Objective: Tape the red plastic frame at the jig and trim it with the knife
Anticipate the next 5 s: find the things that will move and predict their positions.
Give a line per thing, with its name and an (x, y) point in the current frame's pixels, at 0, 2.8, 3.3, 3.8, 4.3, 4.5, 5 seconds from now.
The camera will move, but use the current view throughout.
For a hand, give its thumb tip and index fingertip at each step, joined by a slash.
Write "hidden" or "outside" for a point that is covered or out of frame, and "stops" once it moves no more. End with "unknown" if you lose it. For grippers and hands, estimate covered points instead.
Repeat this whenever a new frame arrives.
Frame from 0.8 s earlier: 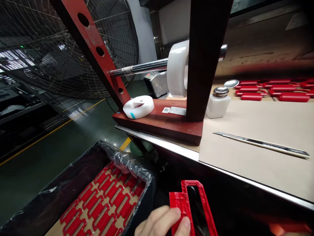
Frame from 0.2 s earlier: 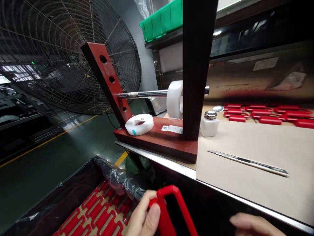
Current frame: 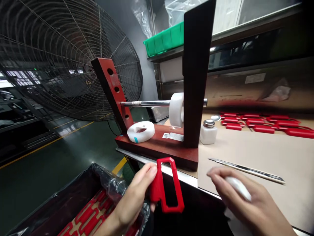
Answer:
red plastic frame: (167, 186) (175, 147) (175, 148) stops
slim metal knife: (248, 170) (248, 170) (248, 170) (248, 170) (248, 170) (248, 170) (236, 166)
white cloth: hidden hidden hidden (194, 190) (201, 186) (228, 157) (249, 163)
left hand: (158, 166)/(161, 178) (182, 142)/(171, 141) (181, 141)/(173, 139) (180, 140)/(171, 141) (181, 141)/(171, 140) (180, 142)/(170, 141) (174, 131)/(166, 142)

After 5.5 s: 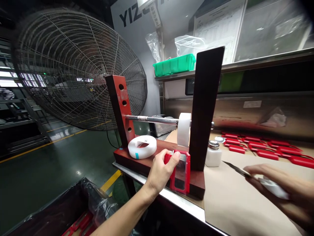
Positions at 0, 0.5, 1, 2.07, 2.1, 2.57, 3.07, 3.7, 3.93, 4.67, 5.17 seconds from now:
red plastic frame: (179, 171) (179, 171) (179, 171) (179, 189) (180, 190) (191, 204) (200, 222) (173, 176) (168, 169) (171, 170) (180, 172)
slim metal knife: (229, 179) (204, 154) (203, 156) hidden hidden (237, 193) (258, 205) stops
white cloth: (242, 184) (217, 169) (213, 167) hidden hidden (255, 194) (234, 210) (201, 199) (206, 172) (205, 191) (207, 204)
left hand: (180, 151)/(171, 163) (179, 151)/(172, 163) (179, 152)/(171, 163) (186, 168)/(171, 176) (188, 169)/(172, 177) (204, 189)/(180, 188) (193, 193)/(184, 206) (165, 162)/(167, 160) (159, 157)/(162, 155) (160, 156)/(164, 156) (175, 155)/(172, 157)

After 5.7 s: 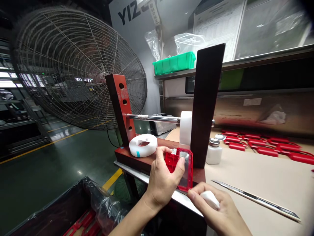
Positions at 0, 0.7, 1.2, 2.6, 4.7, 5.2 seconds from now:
slim metal knife: (256, 199) (256, 199) (256, 199) (256, 199) (221, 156) (208, 154)
white cloth: (210, 200) (210, 199) (218, 193) (200, 190) (243, 172) (225, 167)
left hand: (181, 157)/(171, 154) (182, 158)/(172, 154) (181, 158)/(171, 154) (170, 154)/(172, 156) (182, 152)/(171, 159) (179, 153)/(171, 158)
right hand: (186, 186)/(195, 206) (184, 188)/(193, 205) (194, 180)/(191, 189) (205, 183)/(185, 157) (233, 161)/(219, 155) (219, 159)/(205, 152)

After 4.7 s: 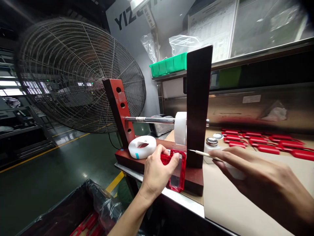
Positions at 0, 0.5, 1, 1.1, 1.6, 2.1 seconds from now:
red plastic frame: (176, 170) (175, 170) (171, 171) (171, 173) (184, 191) (207, 213)
slim metal knife: (212, 156) (200, 154) (216, 163) (219, 164) (246, 199) (267, 201)
white cloth: (235, 172) (219, 167) (234, 177) (237, 179) (265, 204) hidden
left hand: (178, 153)/(167, 160) (175, 154)/(167, 159) (173, 154)/(164, 161) (172, 156)/(163, 163) (175, 161)/(174, 177) (189, 168)/(193, 190)
right hand: (225, 161)/(212, 155) (212, 159)/(200, 152) unknown

